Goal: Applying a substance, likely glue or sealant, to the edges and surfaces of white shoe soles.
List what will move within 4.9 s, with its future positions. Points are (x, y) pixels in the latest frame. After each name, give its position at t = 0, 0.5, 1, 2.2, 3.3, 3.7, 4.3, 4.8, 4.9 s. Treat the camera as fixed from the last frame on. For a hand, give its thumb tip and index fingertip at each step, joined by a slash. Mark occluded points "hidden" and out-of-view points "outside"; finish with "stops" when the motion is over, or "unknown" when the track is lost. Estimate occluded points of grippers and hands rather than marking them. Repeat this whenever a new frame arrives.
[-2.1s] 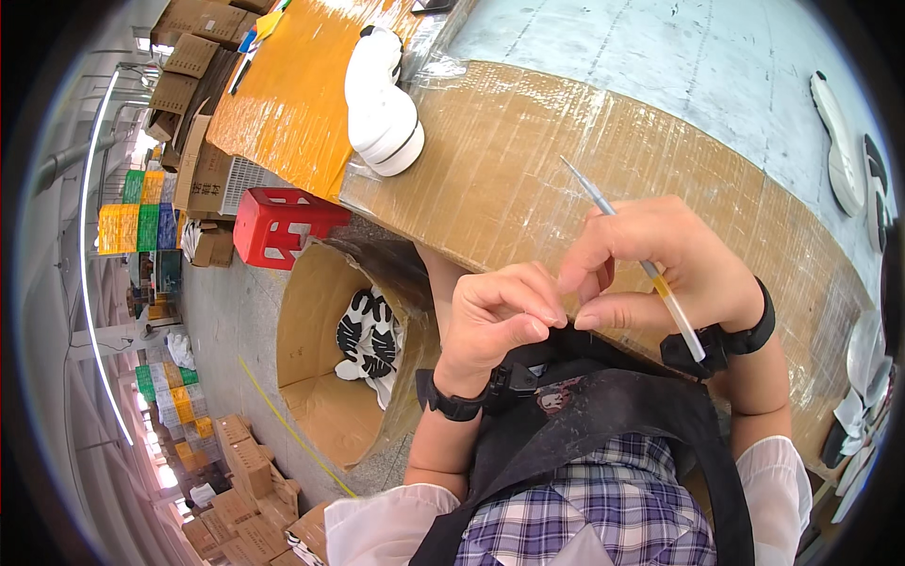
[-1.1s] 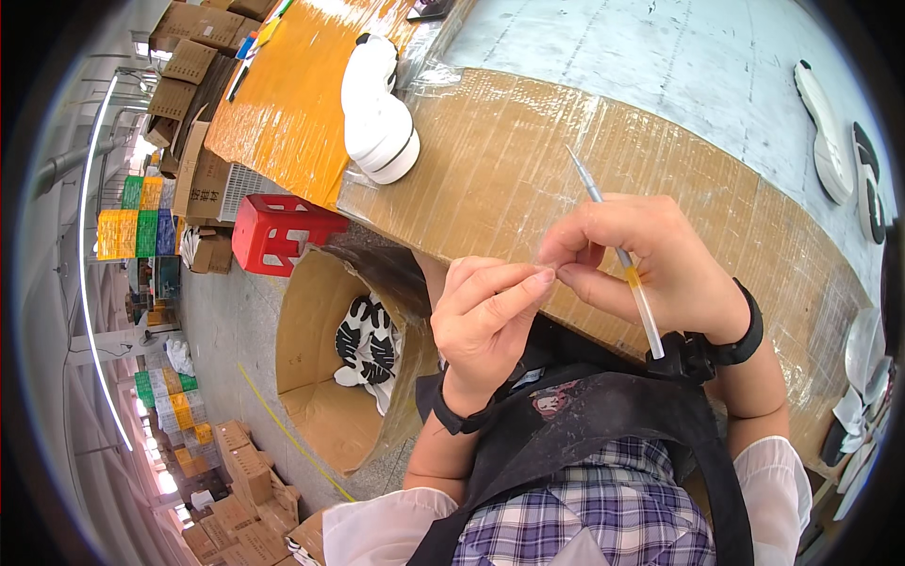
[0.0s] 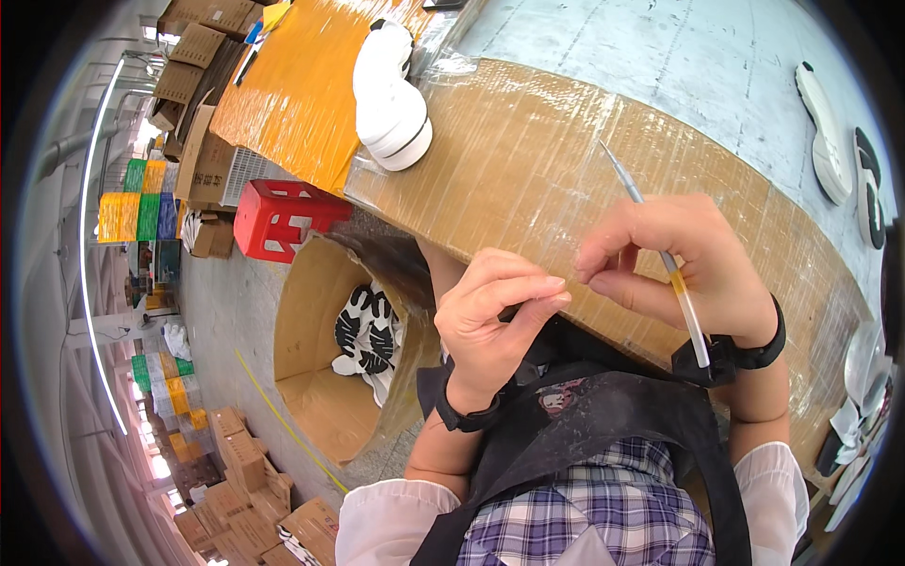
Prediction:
thin needle-tipped glue applicator: (667, 260) (652, 286) (644, 299) (633, 287) (711, 326) (727, 334) (766, 274) (787, 233) hidden
white shoe sole with black tread: (824, 134) (824, 134) (824, 134) (824, 134) (723, 141) (639, 251) (630, 228) (613, 213) (611, 209)
left hand: (567, 296)/(556, 282) (573, 302)/(562, 293) (573, 322)/(564, 309) (564, 325)/(562, 311) (557, 175)/(552, 142) (528, 128)/(545, 94) (583, 198)/(555, 140) (602, 226)/(589, 185) (605, 235)/(570, 173)
right hand: (607, 277)/(599, 264) (606, 310)/(599, 291) (603, 328)/(594, 309) (594, 318)/(597, 301) (748, 201)/(731, 177) (706, 313)/(714, 274) (703, 295)/(687, 236) (771, 211)/(766, 180) (807, 160)/(821, 143)

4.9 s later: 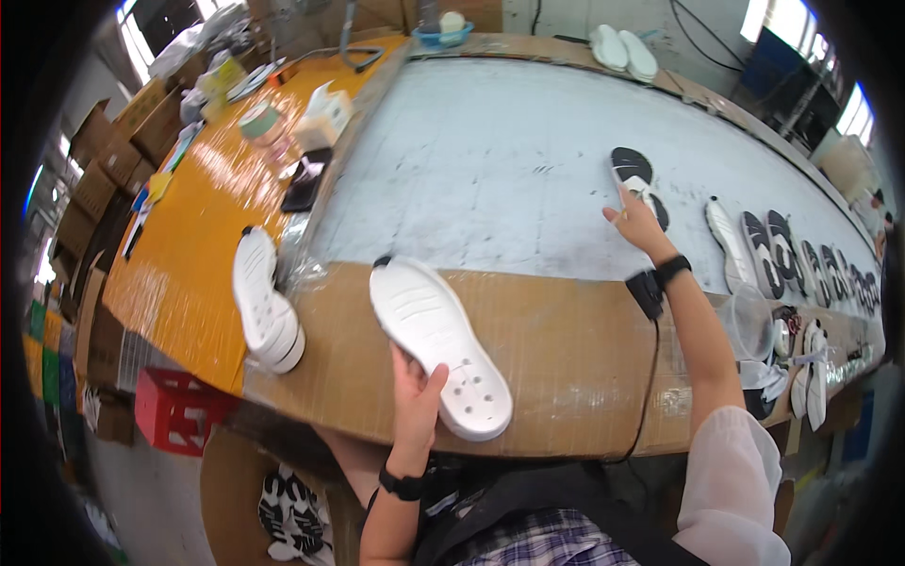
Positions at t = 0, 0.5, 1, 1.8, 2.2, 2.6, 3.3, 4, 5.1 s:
thin needle-tipped glue applicator: hidden hidden hidden (530, 363) (528, 331) (520, 354) (537, 384) (531, 384) (359, 349)
white shoe sole with black tread: (441, 347) (439, 351) (439, 351) hidden hidden (447, 332) (361, 395) (179, 233) (200, 241)
white shoe sole with black tread: (639, 188) (565, 218) (479, 330) (432, 371) (424, 343) (428, 362) (327, 434) (155, 230) (185, 229)
white shoe sole with black tread: (262, 297) (262, 297) (262, 297) (262, 297) (262, 297) (262, 297) (262, 297) (262, 297) (231, 338)
left hand: (444, 367)/(407, 330) (423, 340)/(392, 304) (327, 301)/(363, 295) (398, 352)/(417, 325) (411, 328)/(390, 307) (406, 345)/(400, 322) (296, 449)/(314, 412) (122, 270)/(149, 260) (244, 367)/(238, 352)
right hand: (605, 221)/(615, 198) (635, 246)/(618, 222) (596, 363)/(565, 320) (480, 398)/(465, 331) (482, 338)/(470, 310) (482, 346)/(466, 330) (495, 373)/(470, 369) (499, 371)/(482, 368) (331, 346)/(330, 332)

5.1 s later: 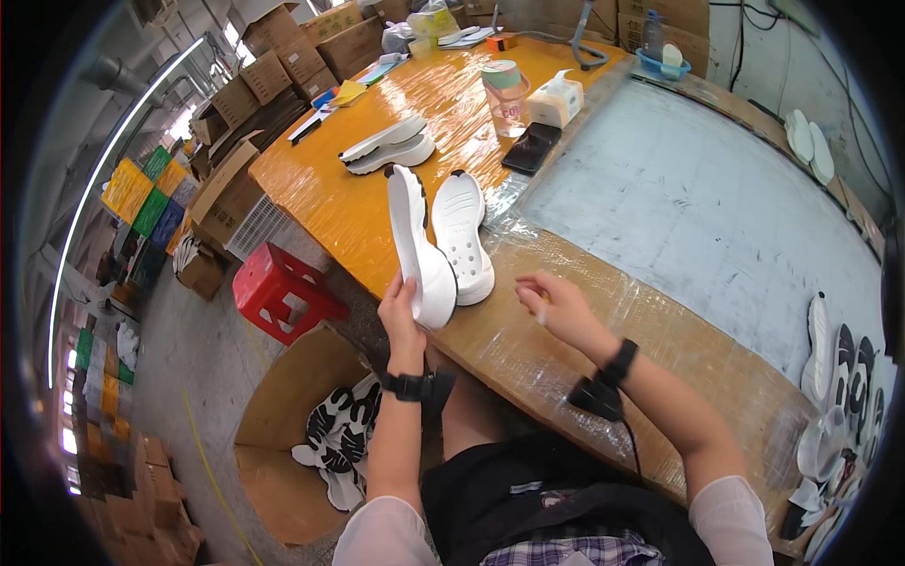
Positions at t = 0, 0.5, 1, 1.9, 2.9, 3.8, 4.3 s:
thin needle-tipped glue applicator: (543, 307) (581, 353) (635, 421) (635, 460) (653, 464) (625, 489) (607, 475)
white shoe sole with black tread: (419, 248) (441, 278) (542, 364) (597, 435) (593, 453) (598, 441) (611, 441)
white shoe sole with black tread: (461, 238) (509, 260) (512, 292) stops
left hand: (416, 278)/(412, 263) (431, 313)/(424, 296) (533, 352)/(521, 320) (588, 433)/(575, 385) (587, 439)/(585, 395) (585, 438)/(545, 381) (552, 434)/(523, 392)
right hand: (522, 293)/(521, 282) (537, 260)/(531, 251) (591, 419)/(594, 385) (604, 444)/(607, 447) (615, 447)/(605, 466) (601, 457)/(603, 449) (579, 474)/(582, 435)

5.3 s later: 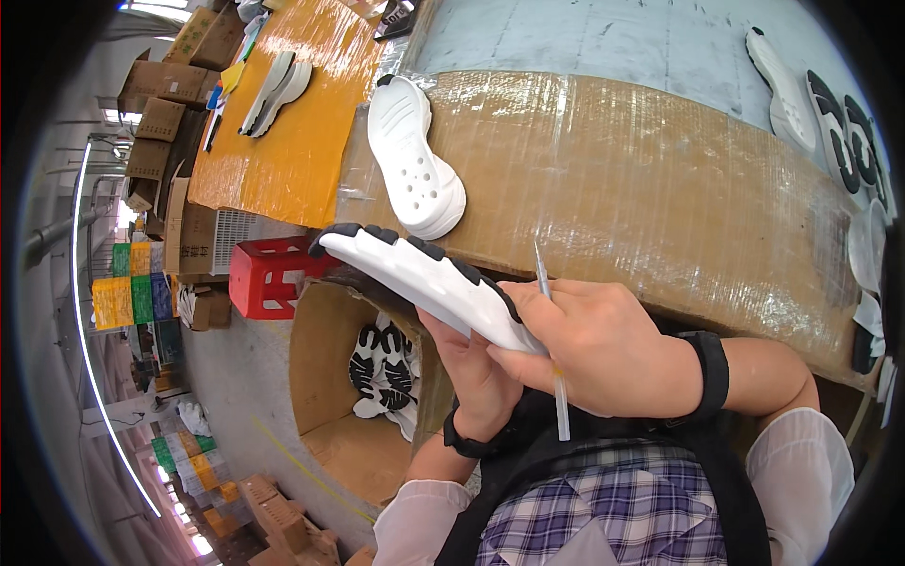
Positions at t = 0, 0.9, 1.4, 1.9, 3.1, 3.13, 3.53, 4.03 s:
thin needle-tipped glue applicator: (553, 344) (548, 336) (557, 344) (564, 360) (575, 324) (575, 321) (631, 265) (623, 261)
white shoe sole with black tread: (445, 293) (468, 294) (474, 299) (469, 305) (503, 306) (502, 306) (285, 419) hidden
left hand: (478, 318)/(442, 277) (483, 303)/(460, 268) (495, 308)/(454, 272) (498, 321)/(449, 281) (483, 290)/(493, 263) (480, 291)/(491, 264) (304, 357)/(303, 304) (400, 170)/(396, 183)
right hand: (510, 358)/(511, 287) (507, 360)/(508, 284) (520, 359)/(527, 299) (534, 367)/(534, 311) (524, 348)/(521, 302) (525, 347)/(520, 299) (578, 266)/(563, 237) (578, 268)/(566, 244)

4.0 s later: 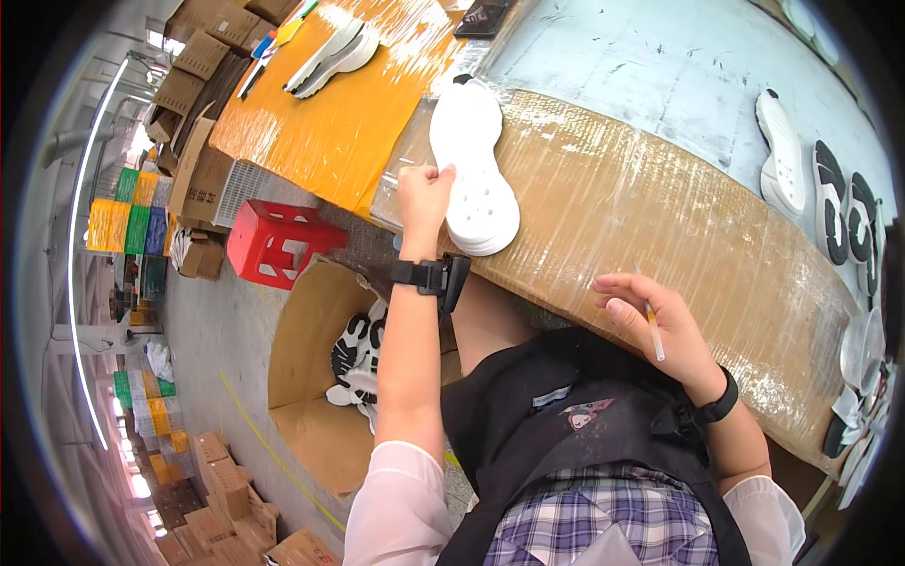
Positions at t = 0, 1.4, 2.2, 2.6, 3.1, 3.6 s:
thin needle-tipped glue applicator: (649, 311) (638, 389) (637, 364) (635, 359) (772, 177) hidden
white shoe sole with black tread: (472, 167) (567, 345) (561, 341) (529, 342) (320, 427) hidden
white shoe sole with black tread: (779, 153) (779, 153) (779, 153) (779, 153) (759, 134) (685, 172)
left hand: (450, 170)/(440, 181) (561, 341)/(577, 300) (563, 329)/(580, 310) (531, 319)/(563, 305) (291, 318)/(310, 275) (583, 183)/(585, 157)
right hand: (610, 309)/(601, 284) (600, 383)/(617, 376) (605, 347)/(609, 357) (605, 338)/(602, 347) (762, 162)/(777, 162) (740, 233)/(733, 199)

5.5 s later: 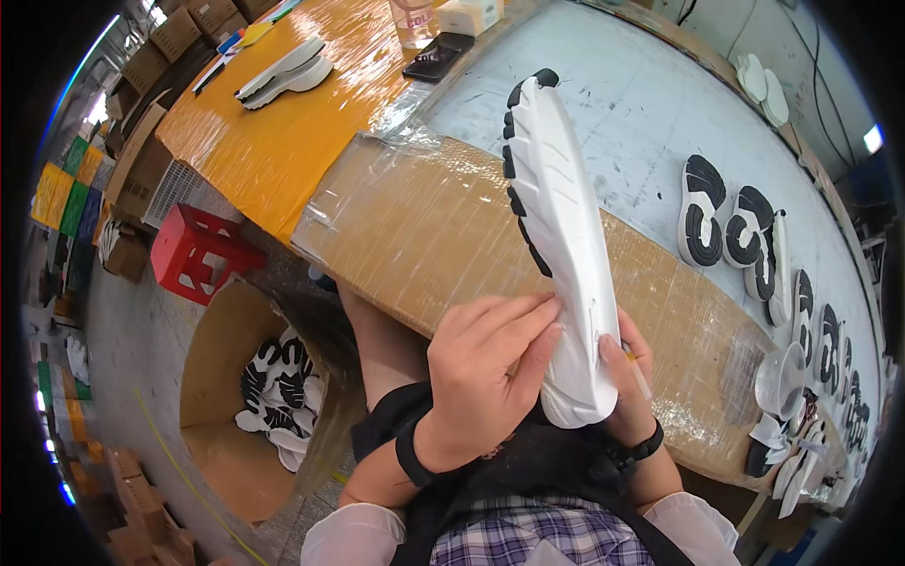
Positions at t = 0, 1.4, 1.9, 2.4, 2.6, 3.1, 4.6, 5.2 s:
thin needle-tipped glue applicator: (631, 359) (668, 404) (660, 419) (665, 426) (663, 417) (674, 422) (677, 452) (700, 211)
white shoe sole with black tread: (566, 252) (623, 297) (607, 313) (615, 315) (615, 323) (629, 326) (600, 365) (578, 302)
left hand: (558, 338)/(547, 289) (505, 367)/(505, 364) (589, 400)/(603, 393) (591, 395)/(605, 393) (599, 393)/(602, 392) (616, 392)/(620, 386) (582, 364)/(596, 344) (564, 335)/(532, 284)
right hand: (602, 338)/(592, 299) (634, 373)/(603, 343) (637, 404)/(622, 354) (639, 410)/(639, 358) (641, 403)/(622, 361) (652, 403)/(633, 363) (620, 478)/(654, 400) (659, 241)/(693, 191)

